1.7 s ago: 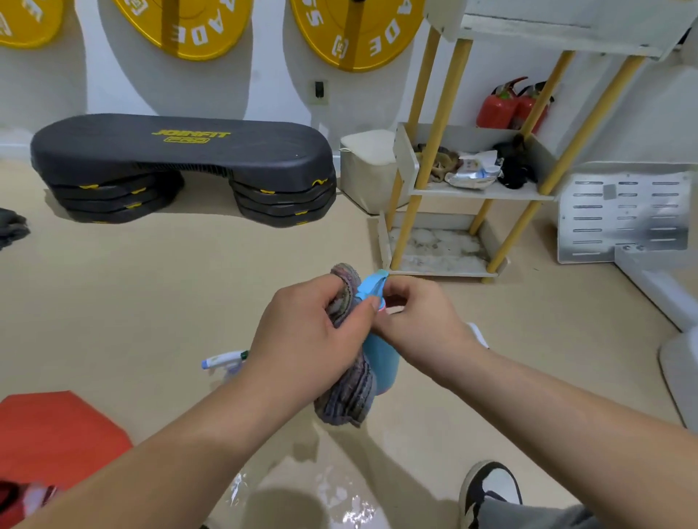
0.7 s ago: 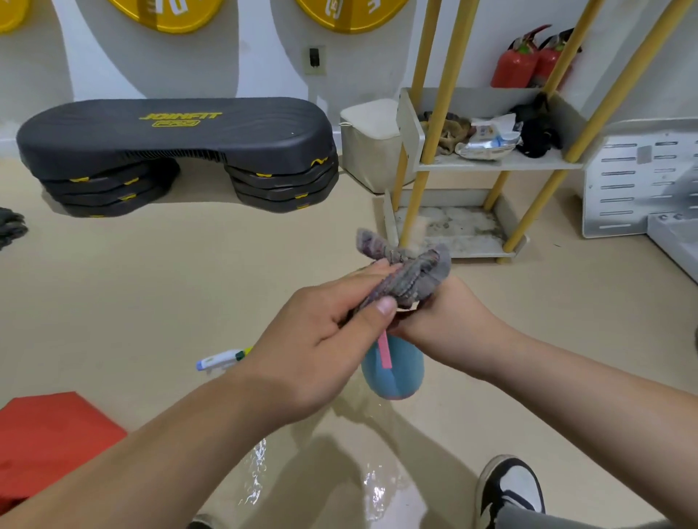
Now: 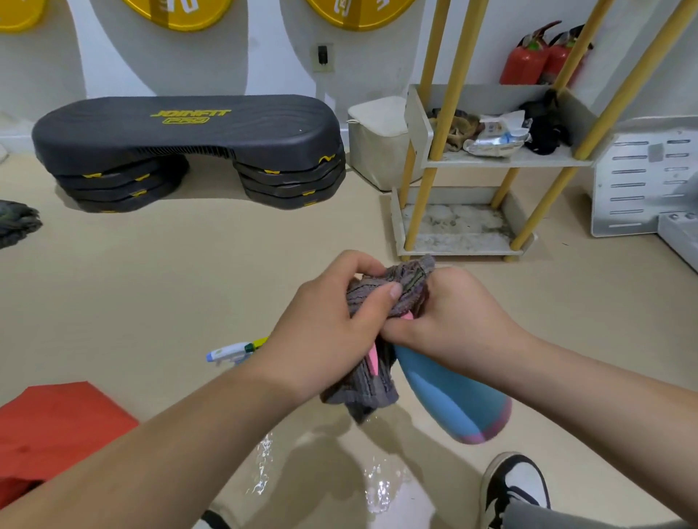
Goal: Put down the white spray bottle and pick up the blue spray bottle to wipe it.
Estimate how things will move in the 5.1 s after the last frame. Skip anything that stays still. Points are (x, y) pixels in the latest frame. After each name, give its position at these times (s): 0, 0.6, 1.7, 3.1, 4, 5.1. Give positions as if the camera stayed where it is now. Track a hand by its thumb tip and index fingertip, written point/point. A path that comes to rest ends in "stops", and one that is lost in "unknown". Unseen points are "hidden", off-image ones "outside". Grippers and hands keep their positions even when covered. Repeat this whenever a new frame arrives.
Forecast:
gray striped cloth: (376, 300) (311, 281) (328, 355) (399, 299) (323, 355) (362, 284)
blue spray bottle with pink trigger: (445, 382) (416, 384) (431, 372) (412, 249) (374, 331) (400, 286)
left hand: (391, 284)/(386, 280) (284, 206)/(289, 251) (337, 244)/(341, 270) (398, 309)/(390, 300) (350, 309)/(358, 331) (364, 287)/(369, 269)
right hand: (386, 321)/(406, 319) (367, 333)/(418, 339) (370, 305)/(402, 320) (396, 255)/(399, 284) (408, 257)/(396, 271) (449, 240)/(438, 254)

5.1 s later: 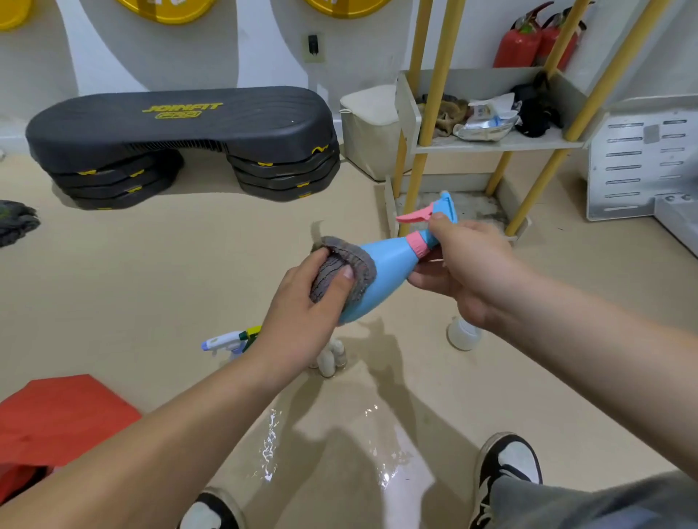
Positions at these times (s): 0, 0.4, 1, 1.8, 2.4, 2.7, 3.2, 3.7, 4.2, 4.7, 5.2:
gray striped cloth: (345, 265) (317, 343) (299, 261) (320, 270) (340, 263) (301, 255) (349, 320) (366, 254) (331, 278) (363, 273) (312, 317)
blue spray bottle with pink trigger: (384, 267) (353, 277) (396, 235) (352, 293) (362, 279) (407, 235) (369, 252) (412, 231) (336, 342) (375, 245) (357, 311)
left hand: (347, 267)/(352, 250) (316, 260)/(328, 275) (376, 281)/(366, 255) (314, 275)/(329, 292) (328, 244)/(350, 261) (389, 284)/(367, 239) (330, 248)/(341, 255) (367, 272)/(363, 240) (350, 279)/(371, 291) (364, 281)/(355, 275) (343, 297)/(344, 318)
right hand: (430, 220)/(421, 234) (381, 236)/(389, 224) (370, 242)/(356, 256) (386, 229)/(378, 254) (397, 216)/(381, 241) (383, 229)/(365, 248) (421, 207)/(401, 228) (387, 227)/(367, 243) (372, 236)/(359, 276) (364, 231)/(358, 268) (393, 221)/(384, 253)

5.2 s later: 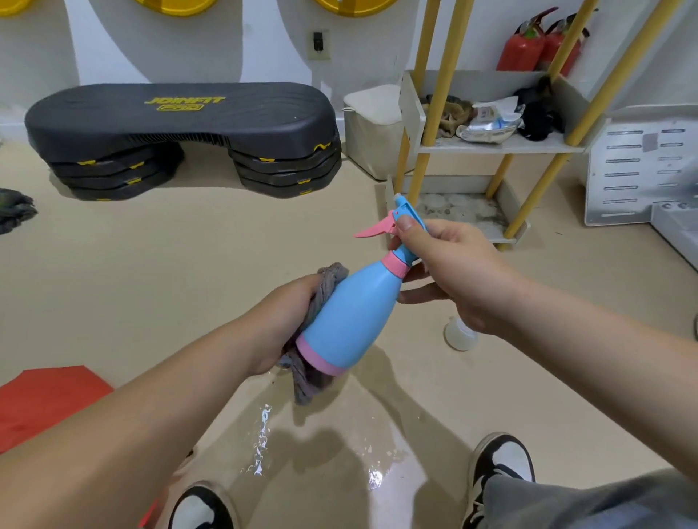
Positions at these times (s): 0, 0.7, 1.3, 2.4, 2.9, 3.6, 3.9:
gray striped cloth: (314, 311) (332, 355) (348, 345) (417, 294) (428, 351) (438, 370) (426, 374)
blue spray bottle with pink trigger: (360, 305) (362, 284) (408, 300) (465, 307) (465, 366) (485, 361) (505, 346)
left hand: (346, 291)/(346, 313) (332, 273)/(340, 293) (360, 293)/(376, 310) (391, 256)/(404, 258) (419, 308)/(430, 318) (439, 335)/(450, 345) (433, 332)/(440, 345)
right hand: (399, 217)/(388, 249) (396, 228)/(390, 241) (444, 243)/(439, 251) (466, 269)/(464, 271) (482, 349)/(480, 343) (499, 350)/(509, 336) (485, 370)/(487, 372)

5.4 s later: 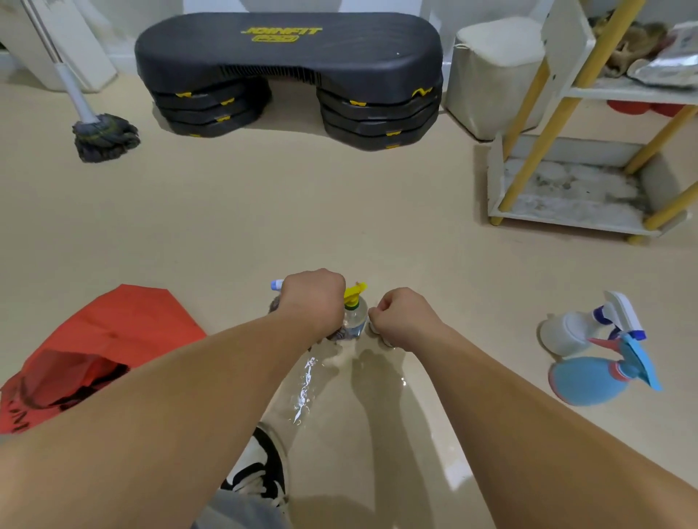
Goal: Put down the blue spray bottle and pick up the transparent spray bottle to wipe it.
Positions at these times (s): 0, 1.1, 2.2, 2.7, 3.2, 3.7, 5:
gray striped cloth: hidden (384, 325) (566, 163) (400, 192) (489, 182) (446, 275) (449, 233)
transparent spray bottle with yellow-green head: (352, 316) (469, 330) (460, 315) (461, 300) (473, 315) (523, 329) (477, 331)
left hand: (325, 305)/(326, 303) (566, 232)/(453, 257) (555, 178)/(607, 195) (392, 99)/(419, 148) (498, 155)/(519, 207) (483, 144)/(501, 193) (480, 125)/(457, 185)
right hand: (377, 312)/(379, 321) (483, 245)/(490, 259) (505, 252)/(485, 242) (495, 259)/(473, 257) (506, 236)/(489, 244) (503, 235)/(549, 240) (499, 163)/(531, 220)

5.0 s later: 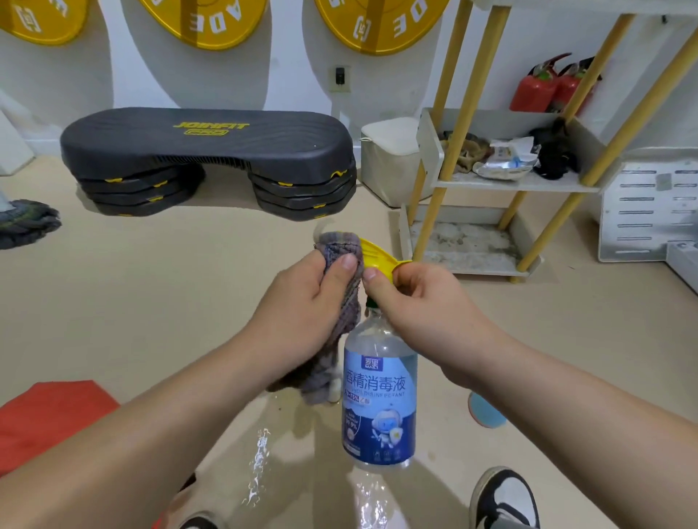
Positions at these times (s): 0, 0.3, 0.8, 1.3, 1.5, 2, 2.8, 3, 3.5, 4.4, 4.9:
gray striped cloth: (340, 316) (322, 311) (342, 279) (328, 225) (363, 283) (314, 345) (309, 367) (283, 298) (344, 306) (403, 316) (380, 408)
transparent spray bottle with yellow-green head: (378, 382) (405, 355) (415, 392) (423, 387) (422, 394) (436, 387) (417, 381) (415, 361) (404, 339) (407, 228) (406, 309)
left hand: (347, 248)/(345, 279) (311, 251)/(312, 292) (362, 293)/(354, 308) (341, 243)/(329, 264) (361, 285)/(373, 287) (355, 287)/(354, 301) (349, 273)/(323, 302) (278, 209)/(262, 262) (329, 255)/(357, 285) (424, 319)/(402, 275) (358, 287)/(379, 322)
right hand: (364, 268)/(389, 304) (395, 249)/(418, 291) (348, 325)/(371, 329) (353, 299)/(369, 317) (345, 315)/(357, 323) (351, 311)/(365, 321) (355, 308)/(363, 325) (386, 285)/(392, 302) (406, 255)/(393, 264) (397, 248)/(417, 267) (430, 224)/(422, 235)

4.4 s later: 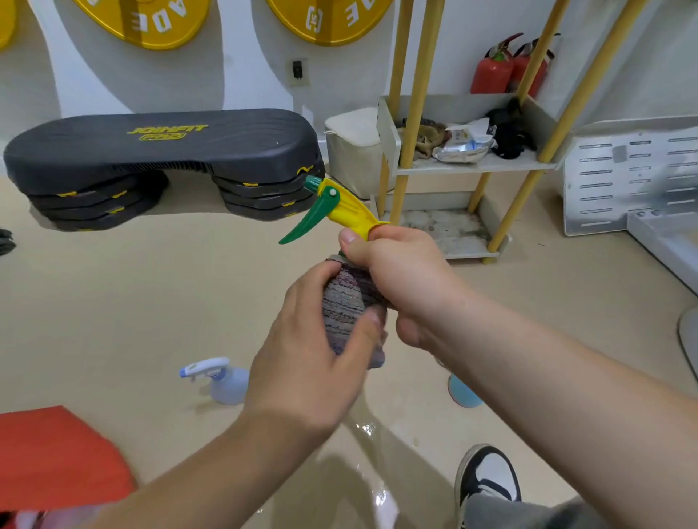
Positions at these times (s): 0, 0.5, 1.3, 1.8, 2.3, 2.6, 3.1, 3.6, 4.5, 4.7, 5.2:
gray striped cloth: (349, 308) (338, 402) (342, 284) (343, 282) (283, 439) (257, 393) (288, 380) (296, 274) (230, 297) (304, 287) (371, 321)
transparent spray bottle with yellow-green head: (347, 218) (357, 300) (345, 212) (360, 209) (303, 348) (311, 342) (331, 315) (335, 299) (359, 235) (313, 344) (323, 342)
left hand: (370, 308)/(346, 266) (307, 282)/(334, 316) (357, 307)/(334, 256) (357, 298)/(332, 258) (309, 274)/(327, 296) (320, 279)/(329, 303) (294, 292)/(320, 321) (292, 275)/(321, 273) (343, 303)/(333, 284) (334, 283)/(335, 274) (296, 241)/(338, 284)
right hand: (341, 239)/(358, 257) (373, 212)/(366, 224) (345, 227)/(344, 245) (350, 222)/(348, 234) (307, 247)/(310, 265) (318, 240)/(323, 261) (353, 223)/(361, 247) (365, 216)/(368, 240) (320, 239)/(343, 272) (296, 250)/(329, 273) (327, 226)/(337, 257)

